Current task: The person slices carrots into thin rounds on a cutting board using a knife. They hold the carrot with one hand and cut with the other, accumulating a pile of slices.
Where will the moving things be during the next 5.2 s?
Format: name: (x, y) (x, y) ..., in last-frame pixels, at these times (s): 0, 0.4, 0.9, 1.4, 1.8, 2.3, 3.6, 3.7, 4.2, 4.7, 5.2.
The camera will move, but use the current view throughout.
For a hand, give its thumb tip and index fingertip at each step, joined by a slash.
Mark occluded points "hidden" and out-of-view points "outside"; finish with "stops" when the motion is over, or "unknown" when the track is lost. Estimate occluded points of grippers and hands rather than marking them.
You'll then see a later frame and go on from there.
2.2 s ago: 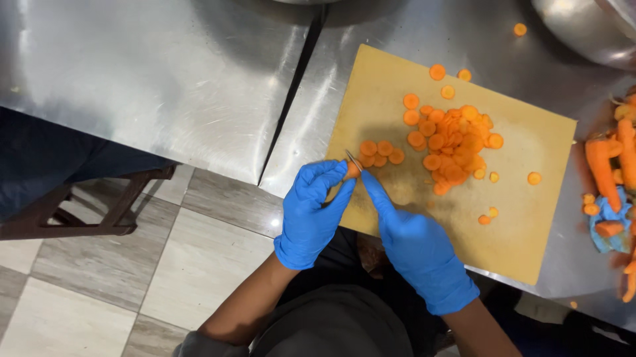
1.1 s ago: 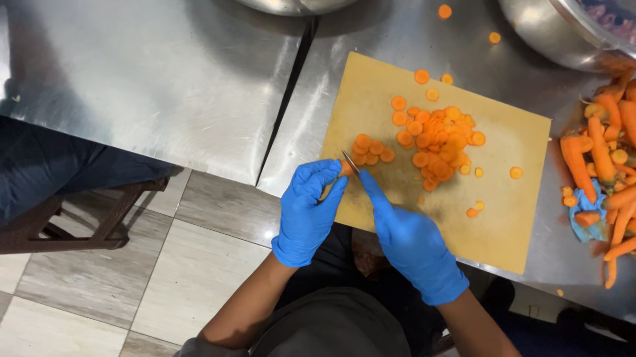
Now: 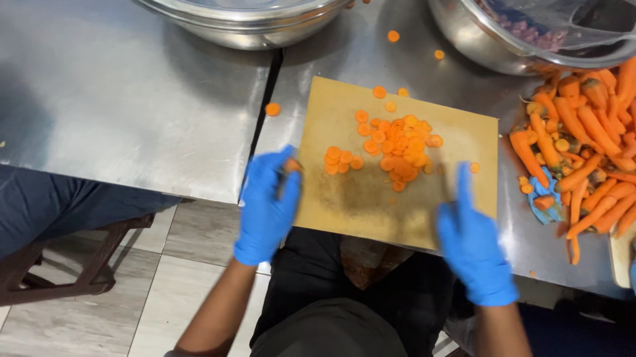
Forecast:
small steel knife: (461, 184) hidden hidden hidden hidden (545, 240) stops
short carrot stub: (291, 166) (254, 150) (256, 150) (259, 149) (305, 153) (480, 176) hidden hidden hidden hidden hidden
long peeled carrot: hidden hidden hidden hidden hidden hidden (573, 138) (486, 140) (376, 203) (322, 215) (328, 187)
pile of carrot slices: (401, 148) (401, 148) (401, 148) (401, 148) (401, 148) (401, 148) (401, 148) (401, 148) (401, 148) (446, 167) (453, 173)
round carrot slice: (394, 37) (394, 37) (394, 37) (378, 81) (374, 91) stops
left hand: (297, 177)/(289, 148) (259, 159)/(250, 137) (269, 144)/(254, 115) (273, 152)/(265, 130) (314, 158)/(317, 132) (485, 182)/(492, 132) (602, 142)/(588, 140) (495, 151)/(483, 147) (382, 218)/(372, 184) (325, 193)/(335, 171) (344, 187)/(331, 175)
right hand: (439, 211)/(463, 165) (505, 212)/(538, 172) (423, 62)/(414, 31) (397, 87)/(382, 72) (385, 126)/(376, 120) (478, 179)/(483, 152) (544, 204)/(550, 193) (491, 236)/(513, 194) (427, 214)/(449, 171) (351, 183)/(349, 142) (372, 207)/(362, 184)

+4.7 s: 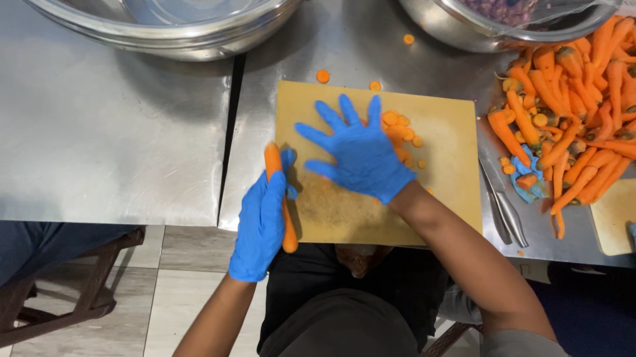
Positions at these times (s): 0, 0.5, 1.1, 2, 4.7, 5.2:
small steel knife: (500, 196) (500, 196) (500, 196) (496, 202) (433, 214) (375, 192)
long peeled carrot: (281, 198) (288, 173) (310, 174) (331, 181) (304, 187) (296, 191)
pile of carrot slices: (395, 137) (403, 142) (396, 133) (402, 152) stops
left hand: (279, 177)/(290, 156) (302, 170)/(290, 161) (312, 185)/(308, 153) (320, 200)/(330, 170) (301, 184)/(303, 170) (291, 204)/(295, 181)
right hand: (313, 167)/(304, 128) (337, 187)/(325, 167) (355, 164)/(360, 136) (480, 218)/(498, 186) (417, 238)/(434, 200) (365, 214)/(377, 177)

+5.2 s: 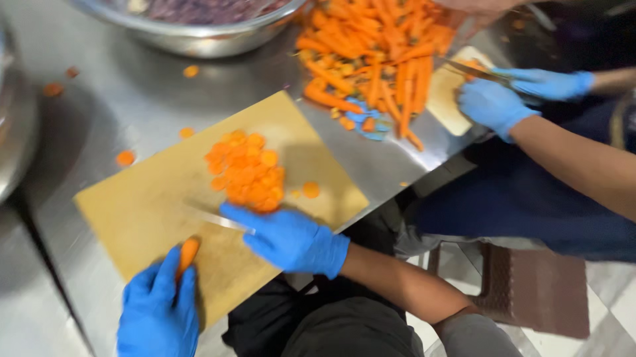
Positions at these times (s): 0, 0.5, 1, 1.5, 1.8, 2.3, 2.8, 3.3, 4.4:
long peeled carrot: (185, 260) (183, 237) (192, 234) (193, 233) (193, 234) (194, 228) (192, 228) (193, 230) (195, 232)
left hand: (190, 273)/(177, 252) (190, 251)/(175, 229) (196, 251)/(182, 227) (197, 250)/(181, 225) (197, 250)/(184, 227) (198, 247)/(186, 227) (198, 244)/(184, 225) (199, 246)/(185, 227) (201, 249)/(188, 231)
right hand: (243, 240)/(227, 206) (262, 239)/(226, 212) (269, 244)/(235, 218) (271, 247)/(235, 221) (271, 248)/(233, 219) (278, 246)/(234, 221) (275, 243)/(237, 221) (270, 244)/(233, 218) (270, 245)/(230, 224)

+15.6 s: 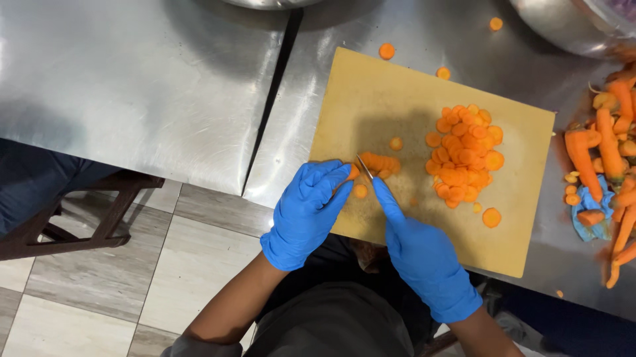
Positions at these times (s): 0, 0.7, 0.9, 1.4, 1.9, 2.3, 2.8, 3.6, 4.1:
long peeled carrot: (351, 174) (351, 172) (351, 173) (345, 178) (342, 177) (341, 178) (340, 179) stops

